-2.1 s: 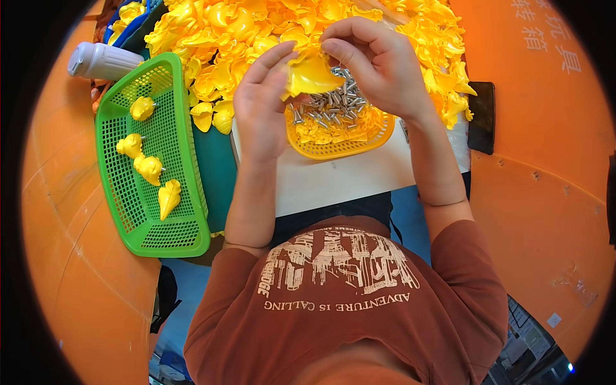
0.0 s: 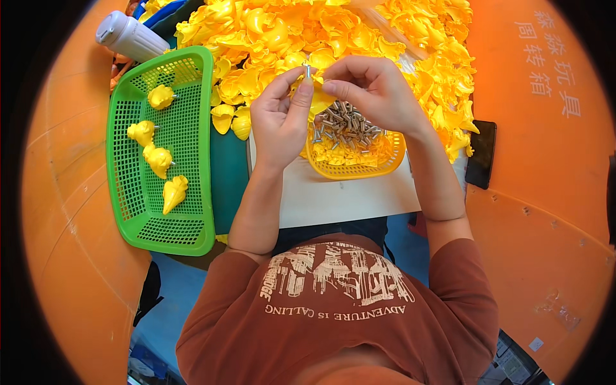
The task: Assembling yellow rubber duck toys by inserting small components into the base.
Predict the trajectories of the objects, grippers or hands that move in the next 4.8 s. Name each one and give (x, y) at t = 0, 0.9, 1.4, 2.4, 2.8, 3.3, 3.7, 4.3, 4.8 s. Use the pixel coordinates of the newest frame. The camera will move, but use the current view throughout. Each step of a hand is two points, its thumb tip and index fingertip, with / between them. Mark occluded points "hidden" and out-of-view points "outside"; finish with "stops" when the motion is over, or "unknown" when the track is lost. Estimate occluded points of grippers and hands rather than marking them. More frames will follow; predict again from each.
yellow duck body shell: (316, 94) (253, 81) (253, 79) (293, 79) (297, 75) (293, 78) (296, 81) (302, 74) (302, 73)
metal pin: (308, 72) (225, 67) (222, 70) (271, 69) (280, 68) (272, 77) (268, 72) (277, 71) (277, 72)
small ribbed yellow belly piece: hidden hidden hidden (324, 79) (300, 87) (318, 83) (321, 81) (292, 90) (291, 89)
left hand: (310, 83)/(310, 70) (233, 68)/(239, 62) (235, 70)/(236, 63) (264, 72)/(285, 59) (260, 76)/(293, 58) (293, 75)/(285, 63) (272, 73)/(284, 59) (261, 77)/(296, 59) (262, 77)/(297, 58)
right hand: (329, 89)/(322, 81) (303, 75)/(295, 51) (296, 80)/(294, 77) (332, 84)/(330, 73) (311, 90)/(310, 82) (320, 95)/(320, 68) (332, 91)/(331, 79) (307, 99)/(307, 95) (305, 98)/(307, 93)

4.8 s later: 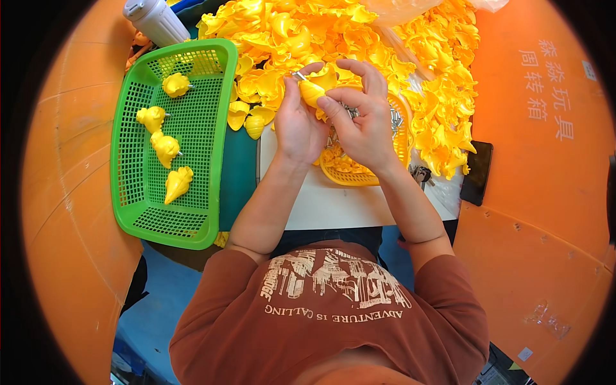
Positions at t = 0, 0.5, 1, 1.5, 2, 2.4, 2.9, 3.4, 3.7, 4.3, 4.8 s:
yellow duck body shell: (322, 81) (324, 85) (313, 81) (279, 76) (318, 102) (332, 106) (333, 107) (334, 107) (331, 106) (343, 106) (336, 110)
metal pin: (299, 76) (301, 78) (290, 76) (254, 67) (316, 75) (326, 80) (330, 80) (328, 79) (326, 78) (325, 86) (314, 92)
small ribbed yellow belly piece: (311, 94) (311, 96) (299, 93) (266, 85) hidden hidden hidden hidden hidden hidden hidden
left hand: (284, 79)/(320, 66) (286, 79)/(320, 66) (273, 80)/(312, 65) (241, 75)/(270, 61) (297, 76)/(324, 75) (308, 81)/(334, 78) (306, 82)/(334, 81) (305, 78)/(338, 78) (302, 80)/(336, 77) (315, 92)/(341, 84) (305, 93)/(331, 89)
right hand: (325, 104)/(327, 100) (325, 108)/(325, 103) (317, 100)/(320, 91) (319, 78)/(320, 57) (362, 107)/(336, 85) (343, 138)/(340, 92) (339, 140)/(342, 89) (341, 141)/(346, 88) (338, 138)/(342, 87) (360, 112)/(372, 74) (359, 94)/(354, 86)

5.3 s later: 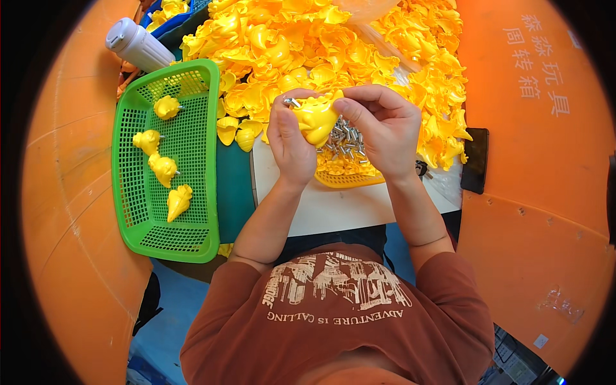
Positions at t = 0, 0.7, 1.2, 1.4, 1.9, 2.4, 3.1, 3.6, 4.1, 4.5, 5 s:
yellow duck body shell: (316, 117) (327, 117) (328, 115) (328, 116) (326, 114) (330, 113) (333, 111) (329, 106) (331, 106) (295, 98) (167, 149)
metal pin: (292, 102) (303, 104) (307, 99) (306, 98) (305, 100) (312, 96) (322, 102) (316, 84) (307, 88) (278, 103) hidden
yellow duck mating half shell: (319, 122) (331, 122) (332, 118) (330, 120) (329, 117) (333, 118) (336, 116) (331, 111) (337, 111) hidden hidden
left hand: (274, 112)/(308, 97) (316, 119)/(318, 94) (318, 110)/(319, 83) (310, 109)/(315, 81) (320, 117)/(317, 90) (322, 109)/(322, 83) (336, 122)/(324, 91) (318, 108)/(318, 81) (321, 110)/(320, 80) (275, 107)/(278, 86) (219, 99)/(248, 74)
right hand: (342, 105)/(344, 92) (354, 102)/(342, 93) (355, 108)/(344, 96) (352, 110)/(342, 95) (350, 102)/(340, 89) (356, 103)/(346, 90) (358, 98)/(348, 91) (346, 84)/(333, 84) (349, 75)/(323, 84) (323, 101)/(329, 74) (429, 79)/(428, 72)

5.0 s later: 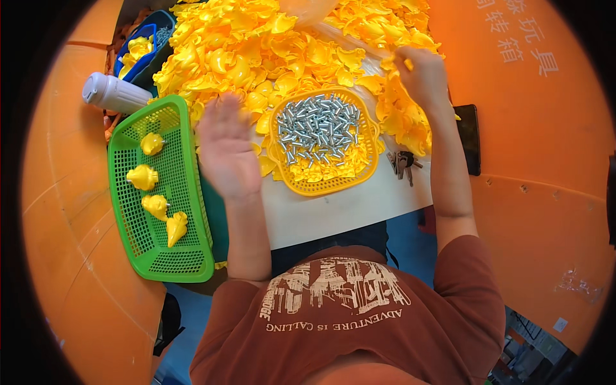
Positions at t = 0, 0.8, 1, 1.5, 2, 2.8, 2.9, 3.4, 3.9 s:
yellow duck body shell: hidden (282, 103) (288, 105) (303, 121) (301, 123) (264, 110) (270, 107) (275, 109) (282, 118)
metal pin: hidden hidden (321, 100) (295, 106) (292, 102) (238, 94) (244, 92) (253, 93) (269, 97)
left hand: (186, 133)/(212, 102) (277, 102)/(272, 92) (280, 104)/(276, 92) (291, 114)/(296, 101) (289, 115)/(294, 104) (248, 96)/(252, 89) (256, 97)/(262, 91) (249, 97)/(267, 92) (264, 102)/(279, 99)
right hand: (400, 63)/(397, 56) (328, 107)/(333, 103) (327, 106)/(330, 103) (304, 106)/(298, 103) (297, 107)/(298, 101) (302, 172)/(312, 171) (300, 171)/(311, 170) (301, 168)/(306, 162) (289, 111)/(287, 102)

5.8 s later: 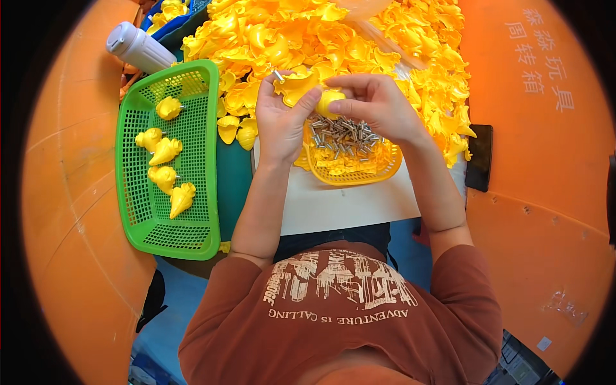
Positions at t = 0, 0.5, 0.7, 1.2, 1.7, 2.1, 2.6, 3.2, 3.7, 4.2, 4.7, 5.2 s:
yellow duck body shell: (297, 86) (310, 80) (309, 82) (307, 80) (309, 83) (307, 84) (254, 83) (294, 87) (315, 93) (320, 92) (319, 95) (318, 97)
metal pin: (278, 76) (289, 74) (288, 75) (286, 74) (286, 77) (286, 78) (228, 83) (273, 73) (298, 75) (303, 76) stops
small ribbed yellow belly piece: (330, 102) (298, 93) (298, 94) (298, 92) (298, 95) (295, 96) (247, 97) hidden hidden hidden hidden hidden
yellow duck mating half shell: hidden hidden hidden hidden hidden hidden hidden (331, 68) (340, 99) (327, 102) (324, 103) (321, 103)
left hand: (318, 90)/(296, 73) (266, 82)/(299, 67) (271, 84)/(300, 66) (270, 84)/(299, 65) (273, 84)/(299, 64) (275, 86)/(301, 67) (227, 88)/(242, 71) (262, 83)/(279, 66) (284, 84)/(306, 70) (289, 87)/(309, 69) (284, 94)/(308, 72) (270, 93)/(308, 71)
right hand: (332, 106)/(327, 92) (315, 101)/(316, 92) (311, 104)/(311, 97) (308, 103)/(309, 96) (310, 106)/(310, 99) (311, 106)/(309, 97) (264, 54)/(257, 42) (334, 91)/(338, 47) (363, 83)/(361, 75) (351, 81)/(346, 76) (349, 81)/(346, 71) (348, 80)/(342, 72)

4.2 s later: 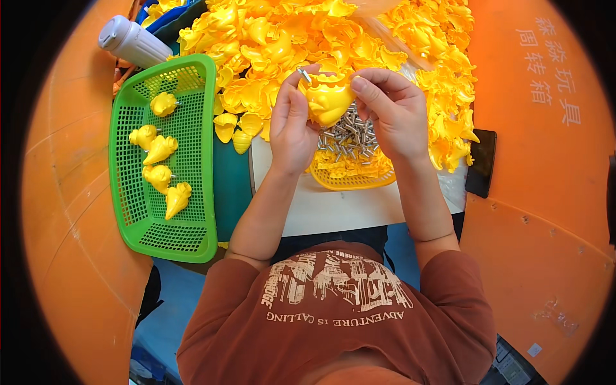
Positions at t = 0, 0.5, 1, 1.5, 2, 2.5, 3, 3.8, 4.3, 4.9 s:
yellow duck body shell: (323, 93) (322, 97) (321, 99) (323, 99) (323, 107) (318, 109) (316, 106) (318, 109) (319, 107) (323, 92)
metal pin: (305, 75) (307, 79) (308, 78) (311, 85) (309, 94) (307, 103) (303, 101) (297, 95) (304, 91) (306, 67)
left hand: (290, 88)/(312, 68) (285, 95)/(311, 71) (270, 93)/(311, 69) (318, 107)/(315, 79) (320, 118)/(314, 84) (325, 130)/(304, 90) (324, 128)/(299, 89) (300, 121)/(298, 82) (307, 113)/(305, 81) (320, 101)/(310, 69)
right hand: (357, 84)/(352, 77) (355, 83)/(352, 72) (354, 83)/(348, 73) (351, 80)/(347, 70) (349, 86)/(344, 76) (345, 86)/(337, 77) (346, 83)/(335, 71) (348, 91)/(337, 74) (348, 89)/(337, 75) (343, 85)/(329, 76)

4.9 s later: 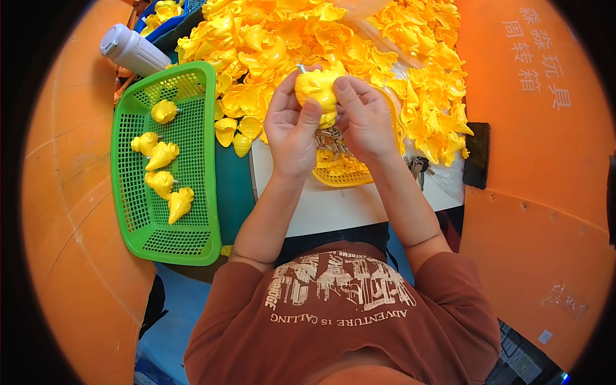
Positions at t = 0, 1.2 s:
yellow duck body shell: (319, 91) (196, 187)
left hand: (316, 100)/(304, 71) (328, 80)/(326, 71)
right hand: (337, 84)/(323, 77) (360, 94)/(361, 86)

